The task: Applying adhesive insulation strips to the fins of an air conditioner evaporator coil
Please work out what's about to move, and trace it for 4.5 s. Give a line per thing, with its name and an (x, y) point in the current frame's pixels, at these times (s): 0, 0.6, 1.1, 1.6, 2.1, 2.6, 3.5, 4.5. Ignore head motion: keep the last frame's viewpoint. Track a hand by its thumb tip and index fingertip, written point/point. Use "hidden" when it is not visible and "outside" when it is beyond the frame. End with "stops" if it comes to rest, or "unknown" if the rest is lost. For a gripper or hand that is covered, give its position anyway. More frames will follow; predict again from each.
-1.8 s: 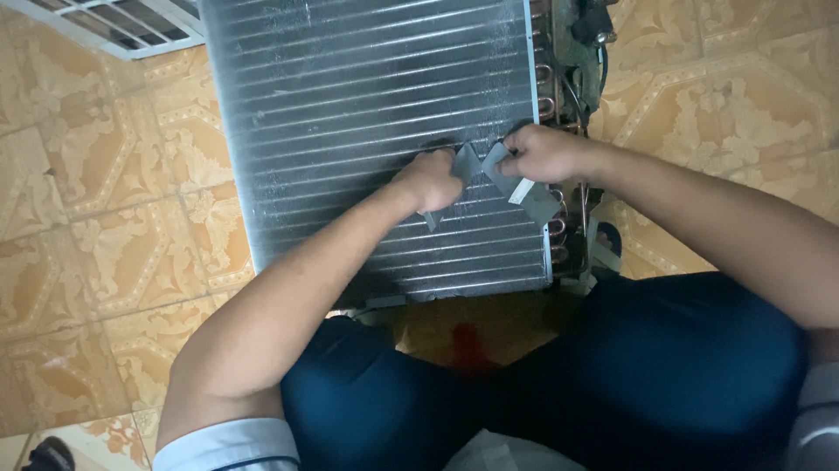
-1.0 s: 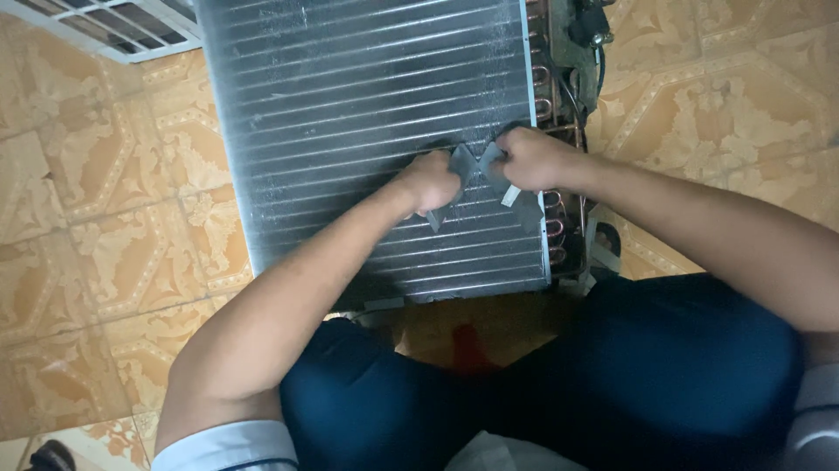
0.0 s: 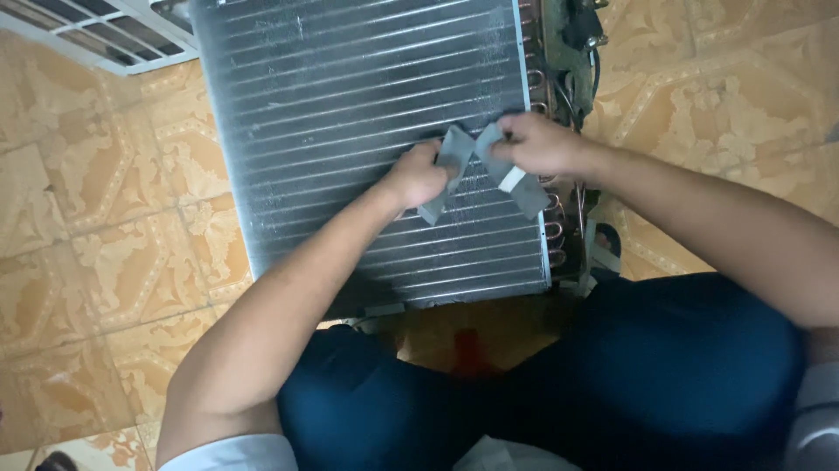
plain gray flat strip: (446, 173) (452, 142) (449, 143) (449, 136) (439, 114) (437, 133) (425, 103) (421, 123)
gray flat strip with white band: (513, 174) (512, 128) (517, 117) (519, 94) (519, 92) (520, 96) (529, 76) (538, 68)
left hand: (456, 171)/(452, 160) (441, 160)/(438, 132) (434, 164)/(436, 132) (426, 160)/(438, 123) (433, 157)/(421, 117) (423, 171)/(418, 135) (403, 148)/(408, 115) (435, 125)/(420, 132)
right hand: (492, 151)/(491, 149) (514, 128)/(521, 91) (521, 136)/(522, 86) (528, 110)/(513, 74) (515, 132)/(526, 69) (531, 127)/(525, 71) (542, 95)/(552, 66) (531, 76)/(540, 71)

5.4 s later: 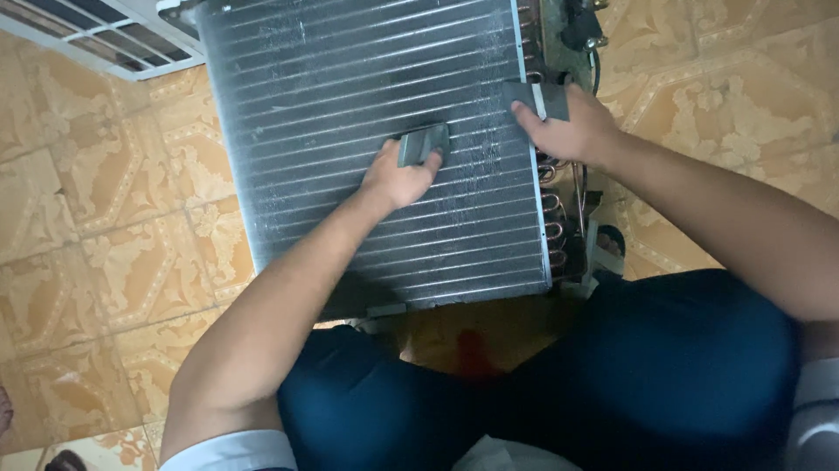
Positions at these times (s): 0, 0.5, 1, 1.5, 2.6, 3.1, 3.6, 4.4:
plain gray flat strip: (423, 144) (433, 143) (445, 143) (453, 140) (459, 144) (445, 132) (444, 140) (453, 147)
gray flat strip with white band: (536, 101) (526, 112) (523, 115) (523, 117) (520, 123) (518, 116) (520, 118) (512, 121)
left hand: (432, 160)/(429, 153) (457, 149)/(446, 159) (459, 149)/(455, 162) (469, 146)/(466, 170) (471, 144)/(463, 176) (472, 135)/(451, 141) (464, 144)/(450, 153) (468, 152)/(461, 167)
right hand: (523, 112)/(532, 132) (500, 129)/(510, 163) (488, 127)/(510, 142) (486, 122)/(503, 142) (486, 116)/(509, 150) (490, 139)/(508, 170) (493, 139)/(510, 173) (498, 140)/(498, 144)

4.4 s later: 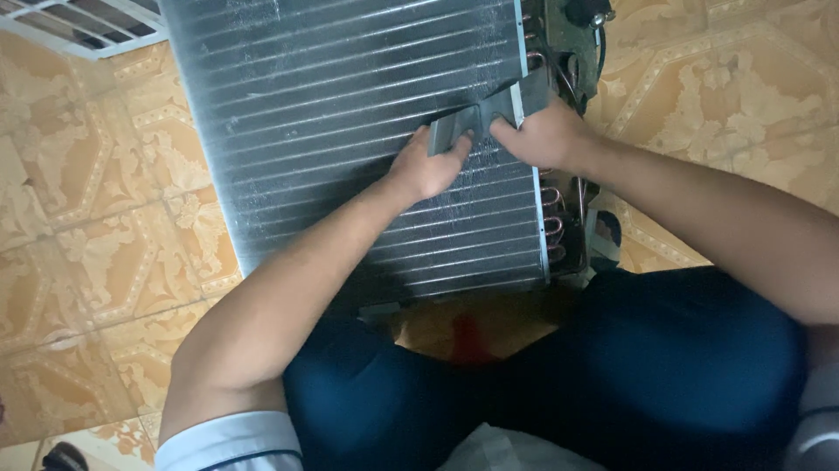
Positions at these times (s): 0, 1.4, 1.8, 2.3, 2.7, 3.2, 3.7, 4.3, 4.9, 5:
plain gray flat strip: (454, 130) (453, 126) (446, 119) (447, 128) (441, 126) (434, 132) (392, 124) (399, 115) (428, 125) (437, 129)
gray flat strip with white band: (515, 102) (508, 104) (514, 94) (515, 109) (520, 100) (534, 96) (533, 115) (547, 111) (550, 80) (544, 88)
left hand: (470, 135)/(461, 151) (465, 136)/(472, 153) (472, 131)/(462, 143) (467, 143)/(463, 152) (453, 137)/(452, 145) (440, 145)/(437, 152) (406, 123)/(398, 135) (410, 117)/(406, 126) (442, 131)/(447, 141) (450, 136)/(455, 144)
right hand: (501, 122)/(501, 127) (498, 126)/(504, 137) (469, 111)/(505, 133) (475, 127)/(501, 136) (500, 120)/(513, 136) (533, 103)/(528, 84) (532, 117)/(514, 80) (534, 115)/(533, 64) (534, 102)/(533, 118) (527, 114)/(521, 126)

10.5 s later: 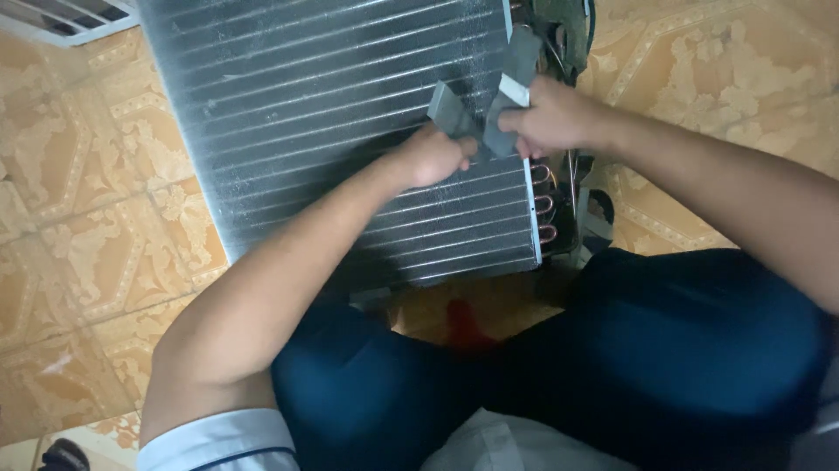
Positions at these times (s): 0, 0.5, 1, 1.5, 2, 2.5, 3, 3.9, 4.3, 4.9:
plain gray flat strip: (454, 115) (434, 100) (451, 108) (454, 106) (456, 107) (457, 117) (452, 117) (445, 103) (449, 106) (452, 96)
gray flat strip with white band: (514, 90) (512, 82) (511, 88) (511, 89) (508, 88) (509, 90) (511, 88) (518, 71) (514, 76) (512, 77)
left hand: (473, 143)/(469, 162) (452, 126)/(454, 142) (464, 136)/(464, 156) (467, 134)/(467, 154) (470, 134)/(471, 153) (472, 145)/(471, 161) (470, 148)/(467, 167) (461, 130)/(455, 153) (465, 131)/(460, 151) (467, 123)/(463, 145)
right hand: (506, 123)/(505, 130) (509, 114)/(517, 130) (506, 120)/(508, 132) (508, 121)/(498, 125) (505, 119)/(497, 124) (506, 120)/(500, 125) (508, 119)/(506, 131) (512, 101)/(510, 117) (507, 108)/(511, 128) (504, 108)/(511, 131)

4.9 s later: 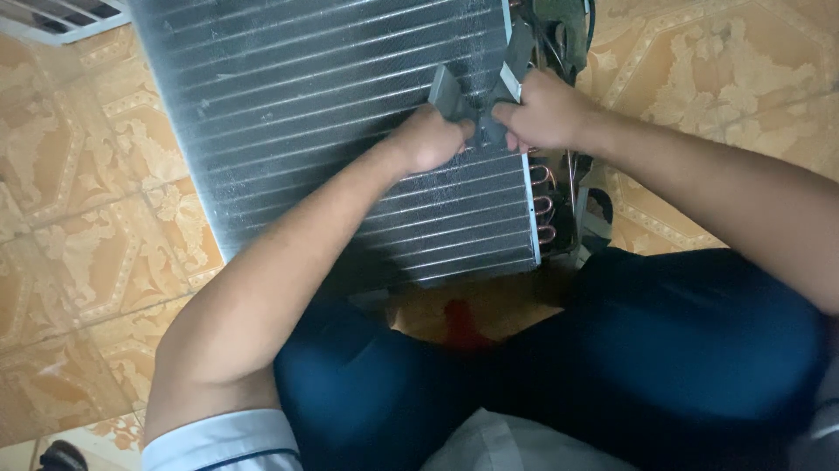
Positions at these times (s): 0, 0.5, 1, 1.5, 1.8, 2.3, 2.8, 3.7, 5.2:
plain gray flat strip: (451, 99) (450, 104) (434, 83) (425, 90) (397, 79) (399, 86) (423, 70) (446, 76) (454, 72)
gray flat strip with white band: (510, 81) (504, 87) (515, 54) (525, 61) (527, 63) (536, 54) (537, 46) (525, 50) (526, 50)
left hand: (465, 126)/(462, 149) (470, 135)/(463, 157) (453, 118)/(447, 137) (444, 99)/(444, 126) (417, 77)/(419, 86) (418, 85)/(418, 112) (435, 80)/(441, 96) (455, 82)/(461, 108) (462, 88)/(463, 108)
right hand: (503, 112)/(509, 135) (503, 115)/(511, 140) (507, 87)/(512, 110) (509, 80)/(508, 92) (512, 70)/(499, 48) (518, 68)/(508, 48) (519, 63)/(505, 11) (503, 76)/(496, 24) (503, 76)/(497, 24)

